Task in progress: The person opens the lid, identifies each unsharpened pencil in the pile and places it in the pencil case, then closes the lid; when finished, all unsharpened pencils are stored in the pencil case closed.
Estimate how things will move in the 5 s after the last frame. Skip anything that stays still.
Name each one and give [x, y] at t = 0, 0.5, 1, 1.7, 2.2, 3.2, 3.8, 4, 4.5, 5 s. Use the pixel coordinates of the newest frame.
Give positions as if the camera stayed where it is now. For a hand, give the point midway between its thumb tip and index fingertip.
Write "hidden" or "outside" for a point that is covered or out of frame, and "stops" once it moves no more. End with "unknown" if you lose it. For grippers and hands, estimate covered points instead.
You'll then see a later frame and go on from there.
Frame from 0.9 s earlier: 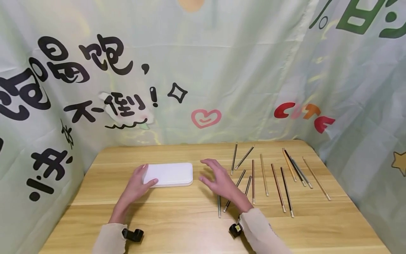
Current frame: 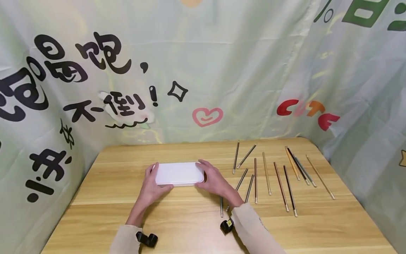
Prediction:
left hand: [167, 175] [166, 177] [166, 177] [161, 178] [160, 178] [157, 180] stops
right hand: [198, 175] [198, 177] [198, 177] [198, 169] [201, 158] [204, 149] [205, 154] [205, 154] [206, 153] [209, 153]

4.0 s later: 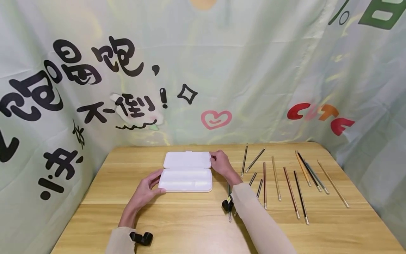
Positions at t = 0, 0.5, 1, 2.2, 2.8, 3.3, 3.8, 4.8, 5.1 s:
black pencil: [301, 198] [301, 198] [301, 198] [301, 198] [301, 198] [299, 200] [299, 197] [266, 177] [257, 177]
right hand: [213, 155] [214, 154] [218, 154] [263, 168] [297, 184] [300, 194] [301, 191] [275, 181] [266, 182]

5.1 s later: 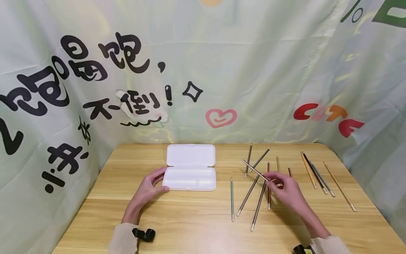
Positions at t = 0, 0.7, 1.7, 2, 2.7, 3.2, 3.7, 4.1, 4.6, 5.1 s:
black pencil: [261, 176] [239, 173] [207, 167] [198, 168] [188, 176] stops
right hand: [270, 181] [249, 177] [219, 169] [210, 170] [199, 175] [198, 175] [204, 171] [217, 172] [251, 177] [281, 178]

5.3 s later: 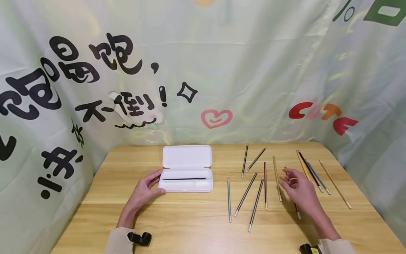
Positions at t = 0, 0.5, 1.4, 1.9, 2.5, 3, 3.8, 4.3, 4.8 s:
red pencil: [292, 193] [292, 193] [293, 190] [278, 178] [244, 175] [209, 172] [184, 177] stops
right hand: [285, 177] [291, 183] [293, 182] [281, 179] [249, 177] [218, 174] [192, 177] [200, 173] [225, 173]

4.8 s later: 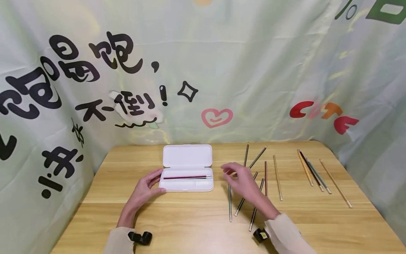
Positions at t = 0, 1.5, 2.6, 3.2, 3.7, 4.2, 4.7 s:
tan pencil: [278, 178] [279, 178] [252, 173] [231, 174] [205, 171] [188, 173] [185, 175]
right hand: [226, 173] [282, 179] [264, 179] [241, 179] [218, 173] [201, 173] [198, 175]

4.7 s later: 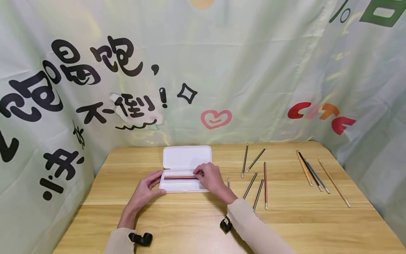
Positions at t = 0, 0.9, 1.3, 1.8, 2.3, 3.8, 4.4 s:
red pencil: [266, 186] [266, 186] [266, 186] [266, 186] [265, 186] [246, 175] [217, 172]
right hand: [198, 176] [213, 173] [232, 176] [258, 179] [269, 185] [259, 181] [231, 176]

